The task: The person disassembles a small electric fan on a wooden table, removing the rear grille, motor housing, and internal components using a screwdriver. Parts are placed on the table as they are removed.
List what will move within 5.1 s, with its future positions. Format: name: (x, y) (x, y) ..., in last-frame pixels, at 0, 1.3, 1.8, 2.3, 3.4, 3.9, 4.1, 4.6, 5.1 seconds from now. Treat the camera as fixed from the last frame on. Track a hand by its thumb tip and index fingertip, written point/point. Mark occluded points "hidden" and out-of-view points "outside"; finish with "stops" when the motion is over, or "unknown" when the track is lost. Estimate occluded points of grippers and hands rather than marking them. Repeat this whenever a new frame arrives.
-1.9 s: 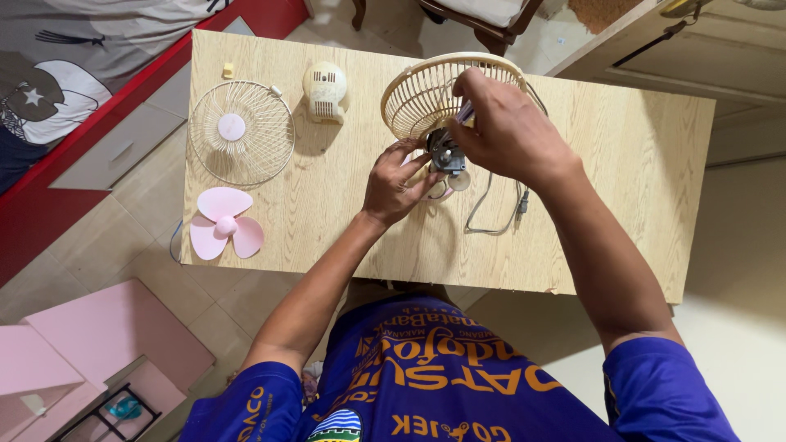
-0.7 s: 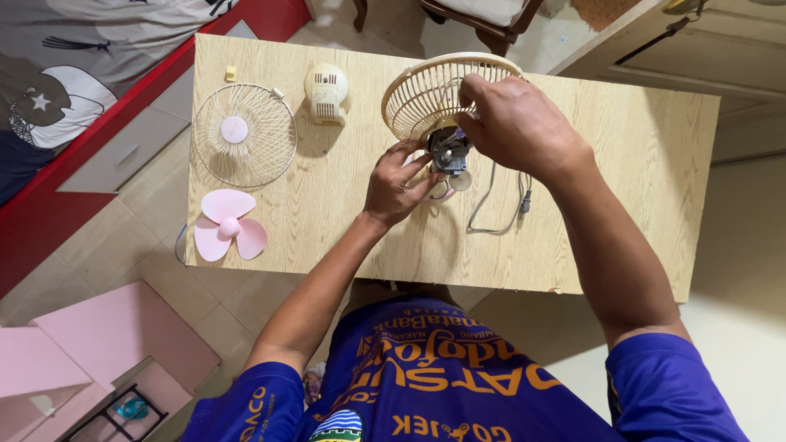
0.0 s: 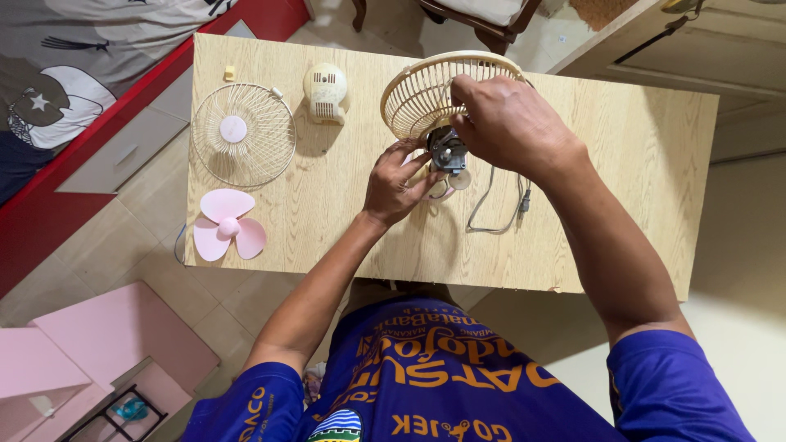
blue clear-handled screwdriver: (459, 123) (466, 128) (471, 157) (463, 207) (428, 236) stops
left hand: (439, 175)/(432, 154) (439, 174)/(429, 152) (425, 174)/(415, 142) (433, 205)/(439, 193) (409, 239)/(411, 237) (415, 237)/(415, 225) (418, 220)/(413, 199) (405, 145)/(403, 109) (402, 136)/(410, 101)
right hand: (454, 121)/(466, 101) (474, 130)/(472, 111) (489, 165)/(493, 156) (476, 217)/(478, 206) (441, 241)/(441, 235) (440, 237)/(445, 225) (452, 214)/(455, 207) (459, 154)/(464, 142) (427, 136)/(434, 133)

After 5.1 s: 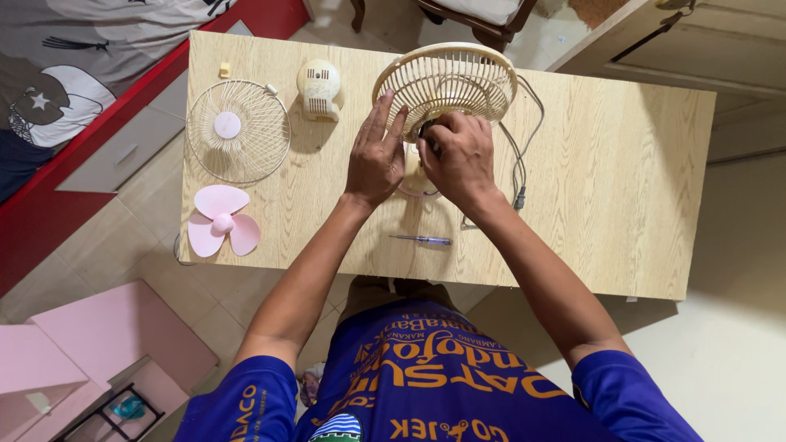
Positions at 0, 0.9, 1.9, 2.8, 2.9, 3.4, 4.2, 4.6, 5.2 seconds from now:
small metal screw: hidden hidden hidden (466, 146) (466, 158) (456, 180) (412, 198) (344, 198) (296, 181)
cream desk fan with pink base: (432, 123) (431, 123) (432, 123) (432, 142) stops
left hand: (397, 142)/(403, 107) (399, 145)/(406, 108) (402, 142)/(406, 109) (406, 152)/(404, 119) (408, 158)/(403, 128) (449, 185)/(448, 167) (403, 206)/(404, 195) (333, 206)/(333, 200) (291, 184)/(294, 180)
right hand: (421, 142)/(428, 139) (424, 141)/(428, 140) (425, 143)/(428, 145) (478, 152)/(472, 142) (479, 162)/(473, 153) (470, 184)/(463, 171) (415, 206)/(413, 196) (346, 203)/(346, 196) (297, 182)/(296, 178)

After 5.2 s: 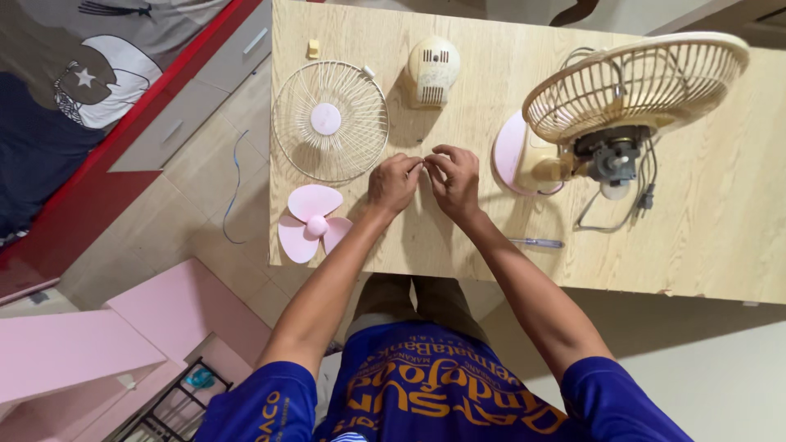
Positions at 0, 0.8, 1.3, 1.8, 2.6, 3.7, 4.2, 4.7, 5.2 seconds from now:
gray gearbox cover: (617, 162) (617, 162) (617, 162) (617, 162) (617, 162) (617, 162) (602, 151) stops
left hand: (420, 165)/(421, 161) (409, 159)/(410, 154) (412, 159)/(412, 153) (430, 197)/(426, 182) (525, 235)/(524, 211) (596, 170)/(582, 132) (591, 170)/(580, 137) stops
right hand: (429, 164)/(429, 160) (415, 161)/(417, 155) (418, 162)/(422, 153) (452, 196)/(457, 184) (584, 242)/(603, 224) (624, 175)/(646, 144) (612, 175)/(633, 141) (607, 179)/(632, 137) (610, 181)/(627, 138)

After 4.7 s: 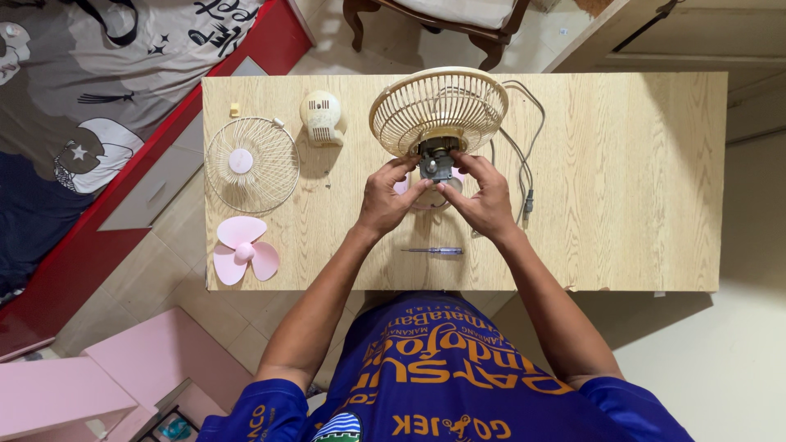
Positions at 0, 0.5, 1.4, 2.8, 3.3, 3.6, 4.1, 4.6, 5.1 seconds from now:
gray gearbox cover: (436, 168) (435, 167) (436, 167) (434, 164) (435, 164) (434, 162) (431, 169) (398, 185) (333, 202)
left hand: (428, 183)/(419, 159) (428, 183)/(420, 159) (428, 183)/(420, 157) (428, 179)/(419, 154) (428, 177)/(420, 151) (427, 179)/(418, 151) (423, 186)/(415, 156) (388, 202)/(381, 173) (323, 216)/(316, 190)
right hand: (440, 188)/(454, 152) (440, 189)/(452, 153) (442, 189)/(451, 155) (442, 184)/(450, 150) (442, 185)/(449, 149) (443, 186)/(450, 150) (438, 192)/(447, 153) (407, 208)/(415, 170) (338, 222)/(345, 189)

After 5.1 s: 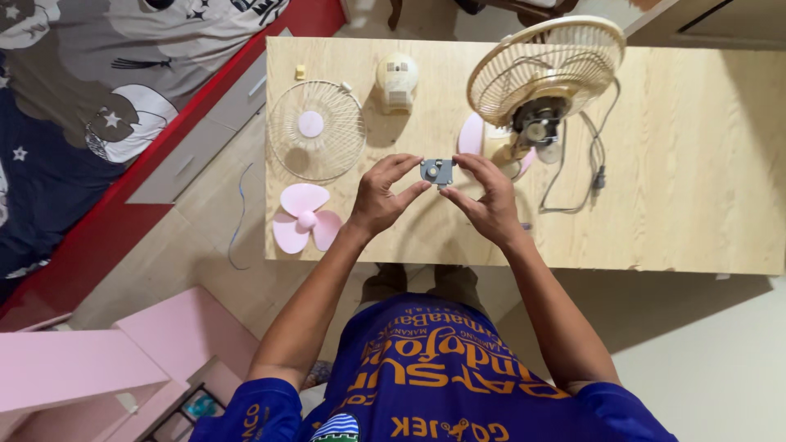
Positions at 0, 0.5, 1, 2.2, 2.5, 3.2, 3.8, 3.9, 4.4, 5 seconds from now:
gray gearbox cover: (437, 172) (374, 194) (361, 191) (361, 187) (369, 183) stops
left hand: (425, 186)/(420, 159) (365, 207)/(360, 185) (355, 201)/(349, 182) (355, 197)/(350, 181) (356, 198)/(350, 177) (420, 223)/(414, 191) (475, 211)/(466, 178) (476, 209)/(467, 176) (479, 189)/(464, 150) (487, 168)/(431, 85)
right hand: (444, 193)/(455, 158) (378, 211)/(389, 182) (366, 204)/(372, 179) (364, 201)/(372, 178) (365, 201)/(375, 177) (440, 212)/(459, 187) (513, 213)/(534, 187) (517, 210)/(539, 184) (529, 188)/(558, 160) (536, 156)/(599, 101)

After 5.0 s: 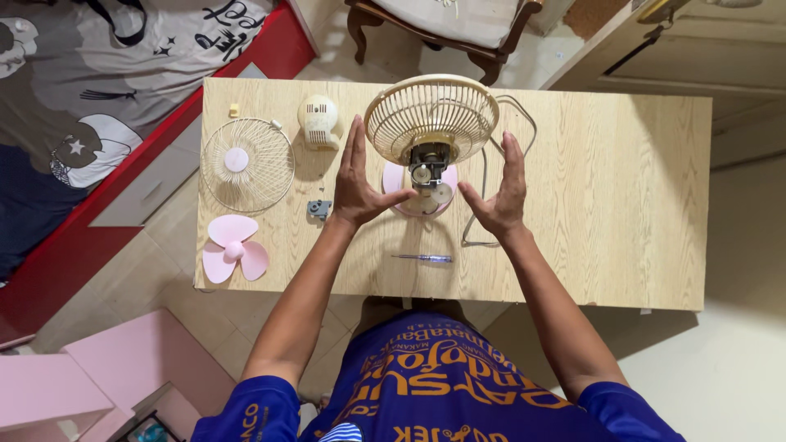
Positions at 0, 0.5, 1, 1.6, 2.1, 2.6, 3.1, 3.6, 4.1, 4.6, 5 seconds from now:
left hand: (414, 194)/(357, 120) (422, 200)/(365, 110) (424, 199)/(367, 113) (424, 201)/(367, 119) (423, 204)/(370, 116) (426, 189)/(371, 104) (429, 184)/(373, 98) (430, 179)/(373, 98) (432, 158)/(376, 103) (426, 131)/(403, 108) (424, 134)/(387, 123)
right hand: (460, 183)/(508, 134) (447, 196)/(509, 109) (446, 197)/(508, 112) (446, 200)/(512, 116) (447, 200)/(509, 116) (447, 185)/(511, 104) (450, 180)/(510, 100) (451, 172)/(508, 100) (451, 152)/(502, 104) (453, 128)/(479, 115) (445, 128)/(468, 148)

